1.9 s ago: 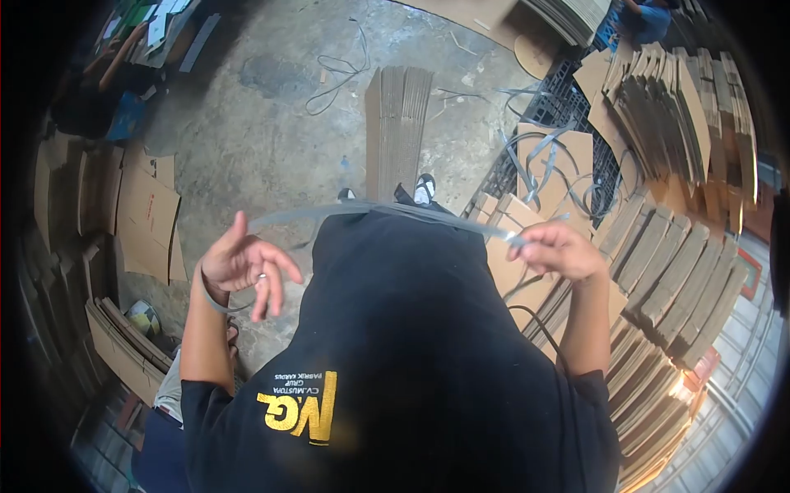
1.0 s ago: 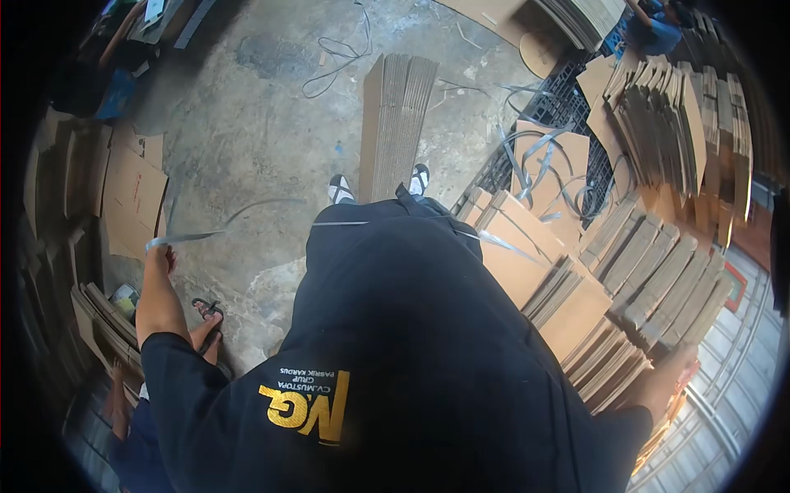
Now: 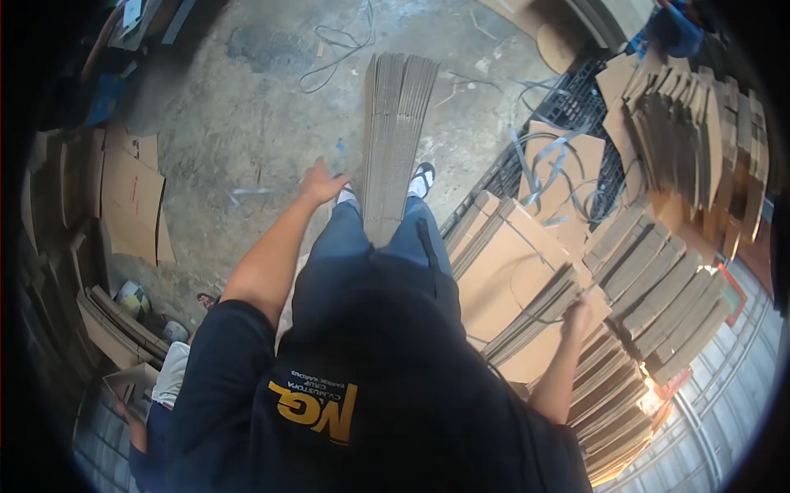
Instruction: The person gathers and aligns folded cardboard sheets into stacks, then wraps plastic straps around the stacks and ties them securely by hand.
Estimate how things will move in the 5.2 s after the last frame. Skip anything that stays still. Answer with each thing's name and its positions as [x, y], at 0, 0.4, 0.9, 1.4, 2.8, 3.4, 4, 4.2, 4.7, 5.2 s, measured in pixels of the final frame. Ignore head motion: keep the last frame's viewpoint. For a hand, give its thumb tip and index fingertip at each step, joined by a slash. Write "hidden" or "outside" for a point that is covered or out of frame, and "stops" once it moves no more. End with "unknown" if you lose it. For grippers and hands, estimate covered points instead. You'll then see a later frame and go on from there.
stack of folded cardboard sheets: [395, 142] [393, 118] [391, 111] [399, 107] [395, 130] [403, 106] [414, 65] [414, 59] [421, 52] [421, 52]
grey plastic strap: [525, 265] [468, 256] [511, 182] [451, 63] [405, 61] [406, 50] [406, 50] [406, 50] [306, 67] [362, 63]
left hand: [348, 179]/[315, 156] [415, 134]/[361, 119] [410, 136]/[365, 122] [413, 128]/[373, 116] [331, 64]/[327, 65] [380, 72]/[385, 73] [384, 45]/[388, 49] [380, 47]/[382, 50] [366, 65]/[364, 68] [365, 55]/[361, 59]
right hand: [582, 293]/[576, 292] [483, 304]/[479, 308] [517, 215]/[512, 218] [455, 92]/[450, 96] [482, 76]/[488, 79] [428, 79]/[415, 80] [431, 60]/[428, 65] [438, 59]/[439, 62] [440, 70]/[444, 70] [452, 74]/[455, 78]

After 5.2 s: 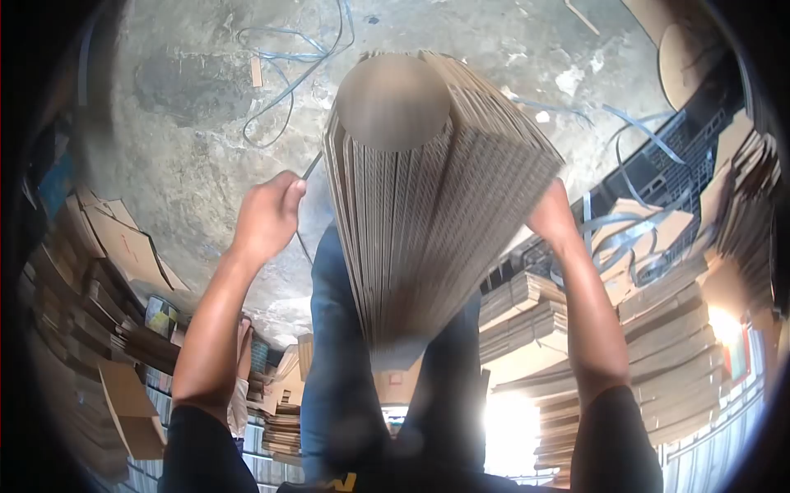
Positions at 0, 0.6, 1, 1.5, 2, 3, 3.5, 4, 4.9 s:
stack of folded cardboard sheets: [420, 197] [420, 197] [420, 197] [420, 197] [435, 214] [439, 174] [439, 287] [439, 287] [441, 266]
grey plastic strap: [311, 166] [348, 226] [402, 220] [446, 229] [491, 231] [473, 237] [466, 227] [442, 225] [496, 223]
left hand: [302, 181]/[298, 187] [377, 274]/[370, 273] [403, 258]/[418, 243] [432, 235]/[464, 227] [461, 244]/[506, 228] [473, 235]/[497, 216] [436, 262]/[470, 237] [418, 263]/[430, 252] [499, 252]/[505, 252]
right hand: [518, 173]/[522, 177] [532, 241]/[526, 252] [531, 258]/[522, 261] [504, 278]/[505, 281] [484, 303]/[489, 307] [454, 324]/[459, 328] [478, 317]/[475, 305] [468, 275]/[464, 259] [514, 269]/[502, 273]

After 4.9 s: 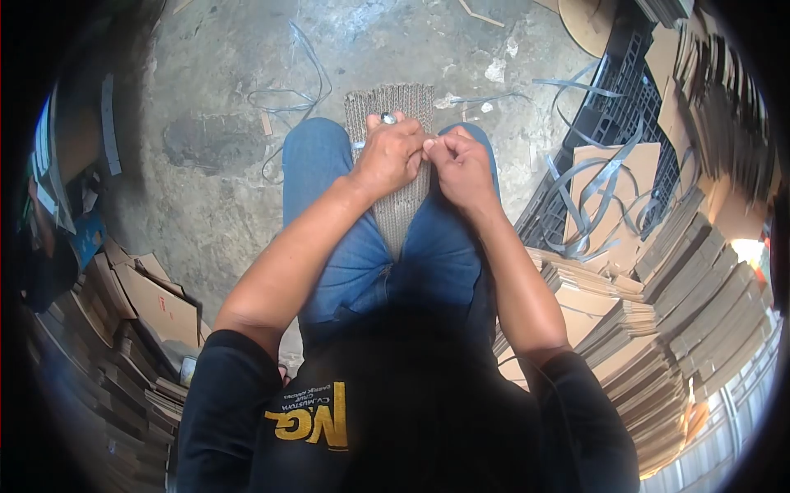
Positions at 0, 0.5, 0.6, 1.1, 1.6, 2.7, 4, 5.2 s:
grey plastic strap: [426, 144] [430, 144] [431, 144] [433, 135] [433, 145] [393, 140] hidden hidden
left hand: [425, 149]/[427, 148] [426, 145]/[434, 144] [424, 146]/[432, 143] [413, 142]/[418, 138] [418, 138]/[402, 145] [409, 131]/[409, 125] [419, 144]/[416, 127] [419, 133]/[416, 123]
right hand: [427, 145]/[427, 156] [446, 148]/[443, 141] [449, 147]/[449, 144] [457, 132]/[458, 130] [454, 152]/[455, 150] [409, 164]/[397, 145] [404, 149]/[400, 140] [399, 150]/[394, 130]

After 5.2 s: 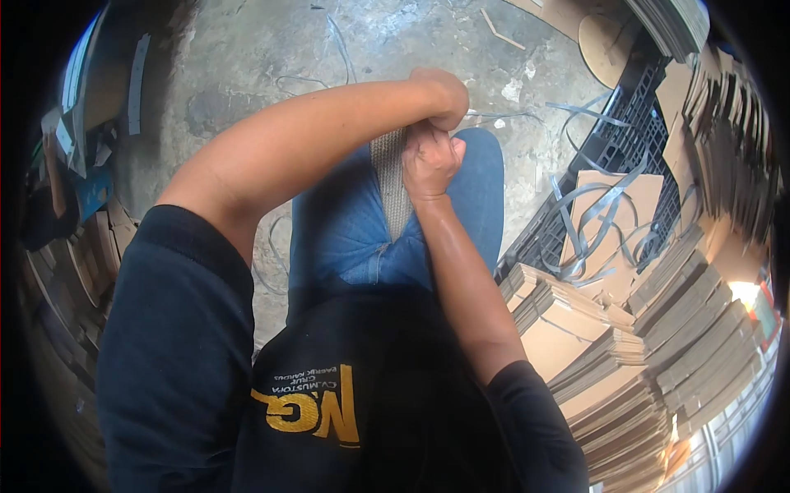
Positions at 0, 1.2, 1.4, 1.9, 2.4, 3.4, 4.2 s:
right hand: [415, 135]/[413, 116] [412, 134]/[409, 133] [412, 130]/[407, 133] [425, 136]/[421, 136] [425, 136]/[417, 138] [427, 135]/[422, 131] [429, 136]/[430, 141]

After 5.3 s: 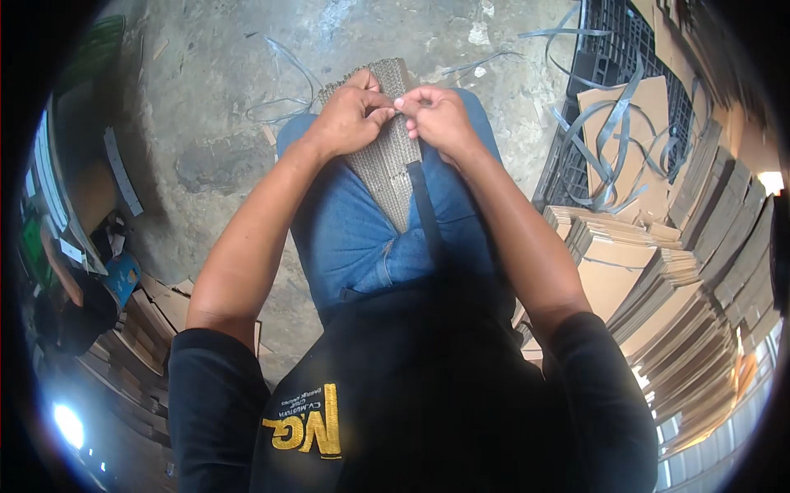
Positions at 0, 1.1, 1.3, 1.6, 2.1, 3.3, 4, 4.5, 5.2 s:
stack of folded cardboard sheets: [383, 148] [394, 142] [404, 131] [408, 134] [415, 136] [440, 129] [461, 142] stops
grey plastic strap: [396, 108] [403, 103] [424, 99] [442, 101] [440, 114] [482, 117] [500, 111] [484, 119] [463, 131]
left hand: [391, 113]/[391, 106] [369, 128]/[419, 97] [389, 118]/[430, 102] [421, 114]/[443, 107] [428, 110]/[448, 103] [459, 119]/[471, 109] [462, 118]/[482, 71] stops
right hand: [395, 103]/[396, 109] [395, 107]/[392, 117] [407, 111]/[408, 118] [431, 107]/[429, 113] [469, 130]/[468, 117] [474, 115]/[475, 126] [504, 114]/[495, 110] [470, 114]/[465, 124] [453, 127]/[449, 131]

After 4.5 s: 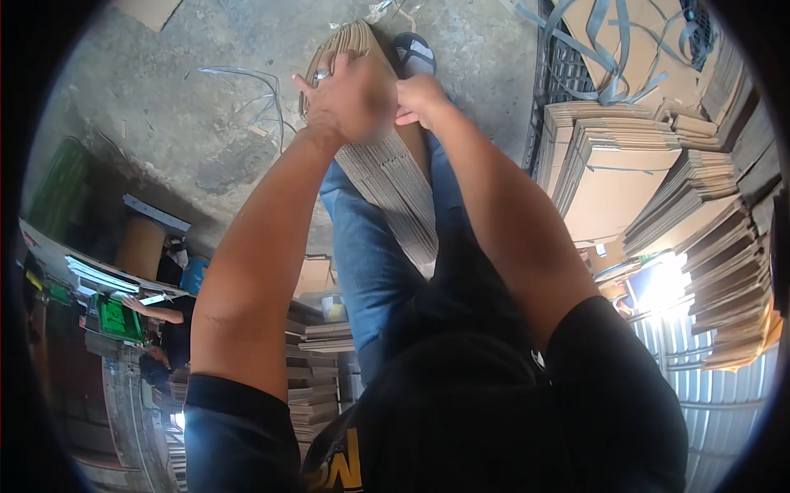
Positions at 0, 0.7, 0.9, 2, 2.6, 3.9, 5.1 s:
stack of folded cardboard sheets: [377, 145] [375, 144] [368, 138] [374, 141] [386, 146] [388, 149] [359, 158]
grey plastic strap: [399, 98] [389, 110] [390, 107] [390, 106] [391, 105] [392, 112] [353, 129]
left hand: [371, 117]/[372, 60] [372, 117]/[373, 62] [373, 114]/[373, 59] [377, 110]/[383, 64] [378, 112]/[387, 85] [375, 109]/[384, 72] [351, 144]/[343, 134]
right hand: [389, 90]/[391, 98] [387, 96]/[386, 98] [390, 92]/[387, 93] [396, 81]/[398, 85] [397, 96]/[393, 95] [394, 111]/[396, 124] [373, 127]/[367, 121]

